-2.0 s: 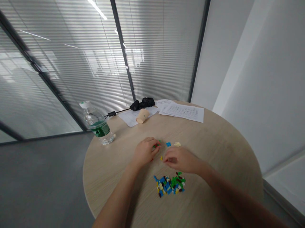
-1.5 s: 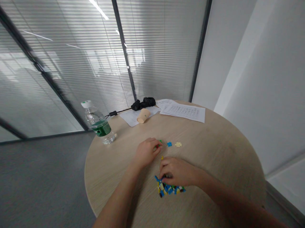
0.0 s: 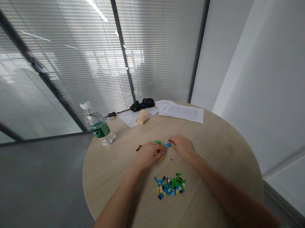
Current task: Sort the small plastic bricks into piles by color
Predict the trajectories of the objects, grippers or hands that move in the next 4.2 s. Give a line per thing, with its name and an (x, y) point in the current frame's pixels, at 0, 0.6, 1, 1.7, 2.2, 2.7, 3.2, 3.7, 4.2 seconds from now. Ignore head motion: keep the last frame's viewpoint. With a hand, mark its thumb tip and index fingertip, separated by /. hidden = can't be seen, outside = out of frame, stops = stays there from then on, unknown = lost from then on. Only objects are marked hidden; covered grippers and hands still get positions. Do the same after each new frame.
small blue brick: hidden hidden hidden hidden (161, 181) (166, 154) (166, 147) (143, 143) (166, 144)
left hand: (161, 152)/(163, 154) (161, 152)/(164, 154) (162, 153)/(164, 154) (161, 151)/(162, 153) (159, 151)/(161, 152) (163, 146)/(164, 151) (162, 146)/(162, 148) (141, 144)/(143, 143) (162, 146)/(164, 145)
right hand: (170, 142)/(168, 142) (171, 144)/(167, 144) (171, 143)/(167, 145) (166, 162)/(164, 165) (160, 183)/(158, 183) (166, 158)/(165, 157) (169, 149)/(168, 148) (172, 148)/(169, 147) (175, 143)/(173, 143)

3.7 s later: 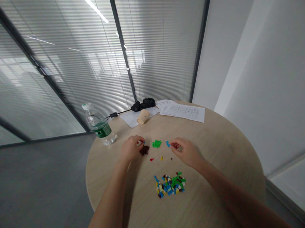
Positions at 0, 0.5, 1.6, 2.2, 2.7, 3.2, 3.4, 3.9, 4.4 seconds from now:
long blue brick: (156, 179) (156, 179) (156, 179) (156, 179) (162, 163) (167, 148) (168, 147) (169, 142) hidden
small blue brick: (144, 143) (166, 143) hidden hidden hidden hidden hidden hidden hidden
left hand: (142, 144)/(144, 143) (163, 145)/(165, 145) (166, 148)/(166, 149) (159, 144)/(160, 144) (160, 143)/(161, 145) (166, 149)/(167, 149) (166, 149)/(167, 148) (164, 147)/(166, 147) (164, 147)/(166, 148)
right hand: (172, 147)/(169, 146) (175, 143)/(173, 143) (173, 154)/(171, 155) (158, 176)/(151, 180) (159, 169)/(157, 170) (168, 148)/(168, 149) (169, 147)/(168, 148) (170, 141)/(170, 142) (171, 141)/(169, 142)

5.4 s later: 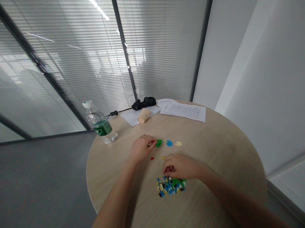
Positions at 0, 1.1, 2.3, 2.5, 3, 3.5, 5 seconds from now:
dark brown brick: (165, 174) (167, 149) hidden hidden hidden hidden hidden
flat blue brick: (158, 180) (158, 180) (158, 180) (158, 180) (163, 167) (171, 142) hidden
left hand: (155, 142)/(156, 143) (168, 149)/(167, 153) (142, 142)/(142, 144) (142, 140)/(142, 142) (144, 140)/(144, 142) (146, 141)/(146, 143) (154, 145)/(155, 147)
right hand: (167, 175)/(164, 176) (169, 149)/(168, 150) (165, 170)/(161, 175) (165, 175)/(159, 180) (164, 165)/(163, 168) (171, 140)/(170, 142) (158, 181)/(155, 182)

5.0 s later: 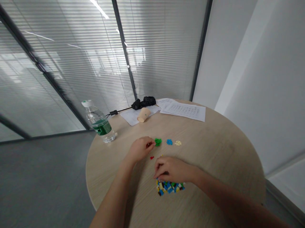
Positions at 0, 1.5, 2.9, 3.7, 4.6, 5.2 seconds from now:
small blue brick: (157, 179) (169, 140) hidden hidden hidden hidden
small brown brick: hidden hidden (167, 175) (166, 147) (143, 142) hidden
left hand: (154, 144)/(155, 146) (163, 150)/(165, 152) (156, 145)/(157, 146) (163, 150)/(163, 152) (143, 141)/(143, 142) (147, 149)/(150, 147)
right hand: (158, 180)/(154, 181) (170, 139)/(170, 141) (168, 175)/(168, 177) (169, 147)/(168, 149) stops

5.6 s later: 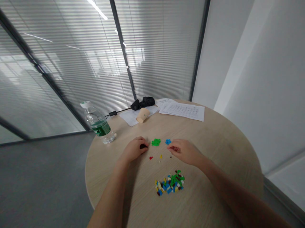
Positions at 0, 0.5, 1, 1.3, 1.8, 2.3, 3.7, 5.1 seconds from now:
cream brick: hidden (159, 184) (158, 182) (175, 142) (175, 143) hidden hidden hidden
left hand: (147, 148)/(149, 149) (147, 145)/(150, 145) (148, 144)/(150, 144) (149, 144)/(152, 145) (151, 146)/(154, 147) (152, 146)/(154, 146) (154, 146)/(157, 147) (158, 149)/(161, 151)
right hand: (170, 149)/(168, 151) (160, 186)/(158, 184) (157, 183)/(157, 184) (177, 143)/(175, 143) (183, 142)/(183, 142) (173, 144)/(172, 143) (179, 144)/(177, 147) (171, 140)/(170, 141)

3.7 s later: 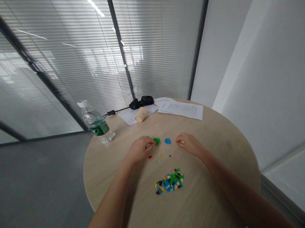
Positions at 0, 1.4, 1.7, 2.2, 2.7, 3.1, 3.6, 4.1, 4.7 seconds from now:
small cream brick: hidden hidden hidden (171, 172) (167, 146) (168, 145) (180, 141) hidden hidden
left hand: (153, 145)/(156, 146) (157, 148)/(160, 150) (162, 159)/(165, 159) (168, 175)/(171, 174) (165, 148)/(166, 150) (167, 145)/(169, 146) (160, 152)/(161, 153) (156, 160)/(158, 161) (159, 161)/(160, 164)
right hand: (178, 143)/(176, 146) (170, 139)/(169, 140) (169, 139)/(168, 140) (173, 140)/(171, 141) (168, 144)/(167, 146) (168, 144)/(169, 149) (182, 140)/(181, 142) (182, 141)/(181, 142) (176, 138)/(174, 139)

